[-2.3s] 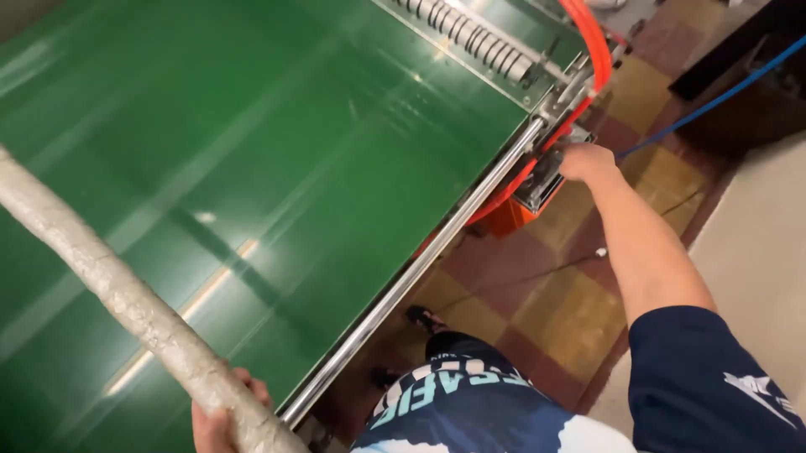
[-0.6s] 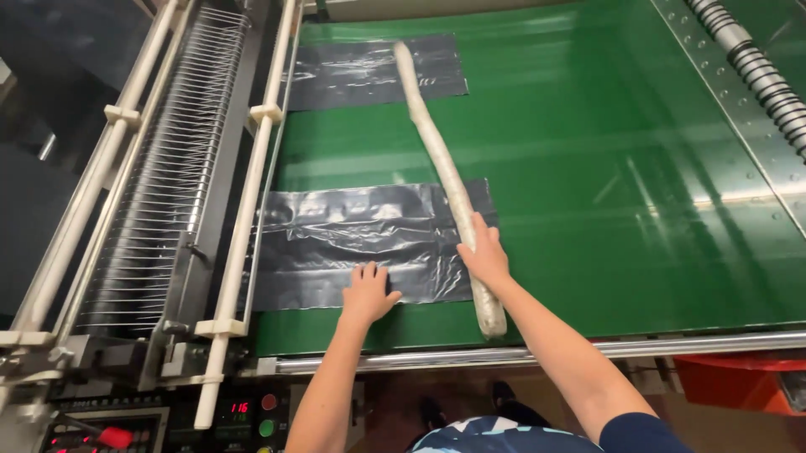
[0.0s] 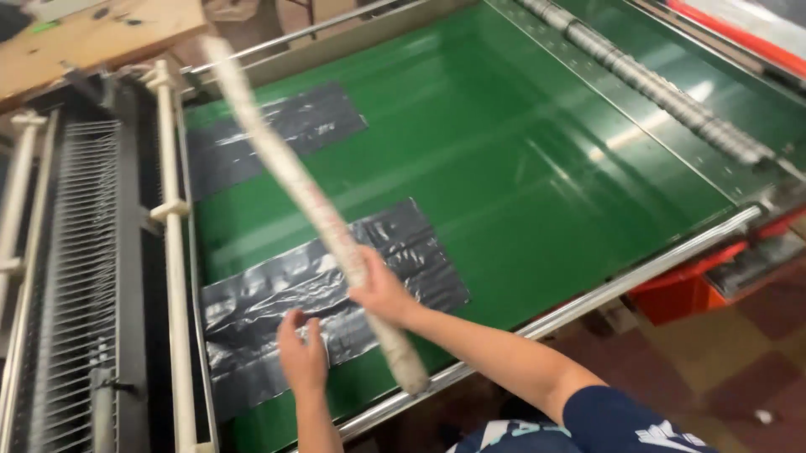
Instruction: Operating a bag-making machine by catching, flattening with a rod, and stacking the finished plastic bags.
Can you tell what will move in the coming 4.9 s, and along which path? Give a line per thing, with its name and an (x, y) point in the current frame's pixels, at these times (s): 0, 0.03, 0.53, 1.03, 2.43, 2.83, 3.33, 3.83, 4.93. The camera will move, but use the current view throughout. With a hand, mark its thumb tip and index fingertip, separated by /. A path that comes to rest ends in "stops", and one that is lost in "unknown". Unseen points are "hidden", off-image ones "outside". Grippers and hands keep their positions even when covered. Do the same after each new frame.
long white wrapped rod: (315, 208) (305, 200) (359, 211) (313, 211) (211, 243) (348, 216) (292, 231) (274, 234) (247, 235)
left hand: (316, 318)/(304, 307) (306, 317)/(294, 304) (338, 311)/(317, 298) (288, 304)/(263, 294) (264, 305)/(244, 301) (326, 308)/(299, 295) (298, 296)/(265, 284) (291, 305)/(266, 294) (296, 303)/(270, 291)
right hand: (352, 286)/(360, 244) (344, 287)/(350, 242) (381, 268)/(387, 232) (349, 282)/(354, 238) (299, 326)/(282, 284) (376, 270)/(372, 239) (339, 299)/(329, 261) (324, 304)/(312, 266) (317, 314)/(302, 278)

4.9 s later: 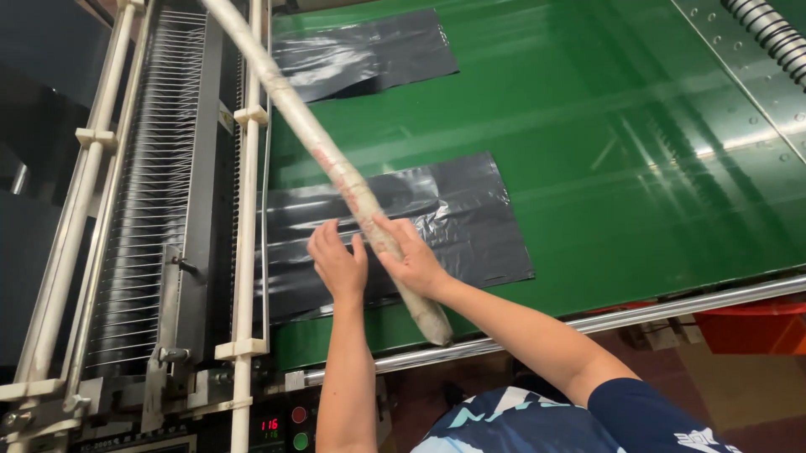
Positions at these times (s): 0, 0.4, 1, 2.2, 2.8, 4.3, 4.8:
long white wrapped rod: (330, 161) (449, 158) (305, 171) (347, 132) (522, 117) (524, 114) (660, 98)
left hand: (356, 240)/(336, 223) (384, 254)/(360, 239) (349, 236)/(325, 220) (346, 240)/(329, 223) (439, 253)/(420, 224) (441, 264)/(420, 236) (493, 341)/(509, 321)
right hand: (380, 255)/(373, 216) (457, 220)/(460, 190) (369, 265)/(362, 225) (390, 251)/(382, 210) (523, 201)/(526, 170) (526, 194)/(529, 164) (657, 191)/(653, 161)

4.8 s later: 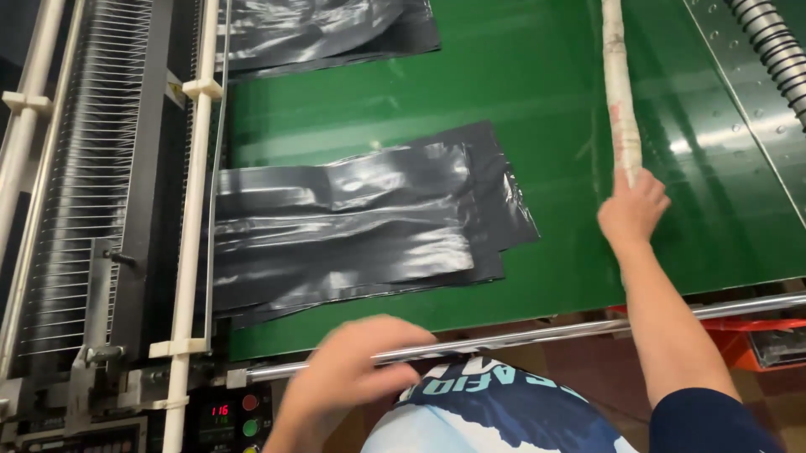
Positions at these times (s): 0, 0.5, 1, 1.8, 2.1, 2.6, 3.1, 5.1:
long white wrapped rod: (621, 113) (599, 134) stops
black plastic bag: (506, 201) (489, 191) (508, 178) (507, 187) (528, 176) (534, 193) (531, 187) hidden
left hand: (411, 371)/(432, 349) (421, 257)/(406, 224) (450, 276)/(442, 274) (443, 342)/(438, 330) (411, 336)/(407, 321) (352, 345)/(343, 351) (406, 320)/(402, 307) (550, 372)/(547, 340)
right hand: (618, 202)/(618, 171) (496, 217)/(510, 214) (534, 164)/(547, 163) (507, 222)/(514, 221) (535, 176)/(534, 162) (565, 210)/(562, 196) (504, 246)/(523, 235) unknown

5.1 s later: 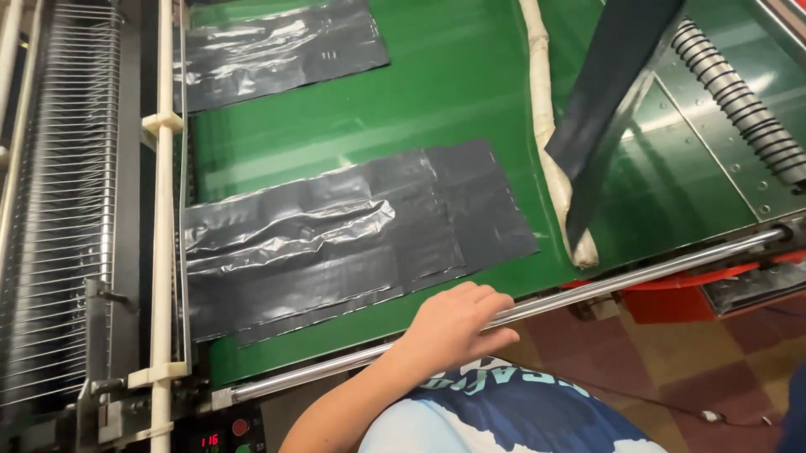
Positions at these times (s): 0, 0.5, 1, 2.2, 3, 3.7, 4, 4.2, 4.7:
black plastic bag: hidden (582, 47) outside (534, 111) (556, 120) (565, 117) (566, 117) (557, 120) (568, 109)
left hand: (512, 334)/(507, 306) (522, 103)/(490, 82) outside (553, 153)/(540, 148) (604, 222)/(606, 212) (612, 220)/(614, 211) (603, 202)/(615, 194) (614, 167)/(617, 159) (659, 123)/(681, 110)

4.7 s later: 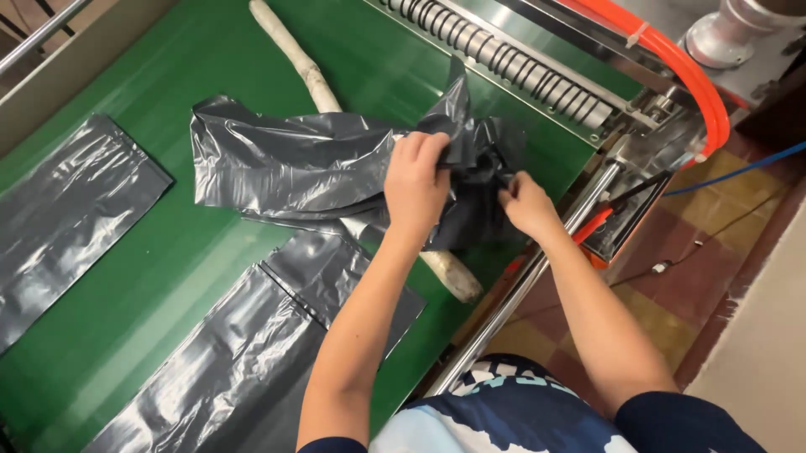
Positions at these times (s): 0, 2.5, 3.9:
black plastic bag: (353, 170) (330, 140) outside
left hand: (436, 157)/(444, 143) (304, 284)/(292, 269) outside
right hand: (501, 193)/(511, 193) (409, 13)/(376, 11) unknown

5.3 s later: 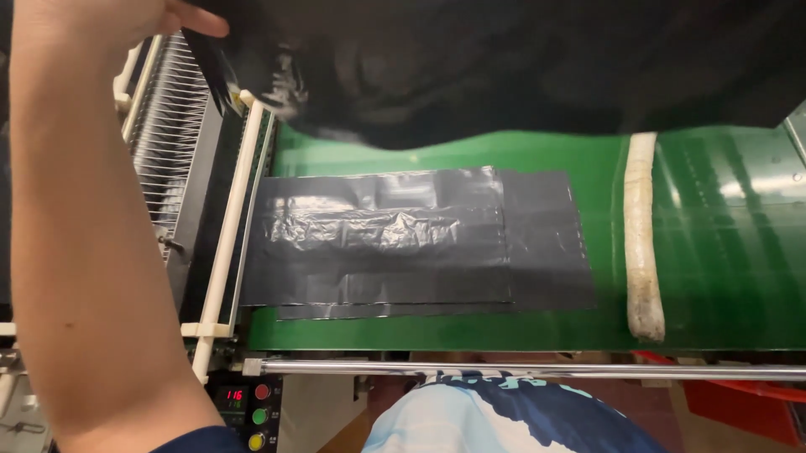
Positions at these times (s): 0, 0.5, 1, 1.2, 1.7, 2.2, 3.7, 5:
black plastic bag: hidden (583, 68) (671, 4) (736, 25) (642, 185) (618, 196) (664, 206) (664, 206)

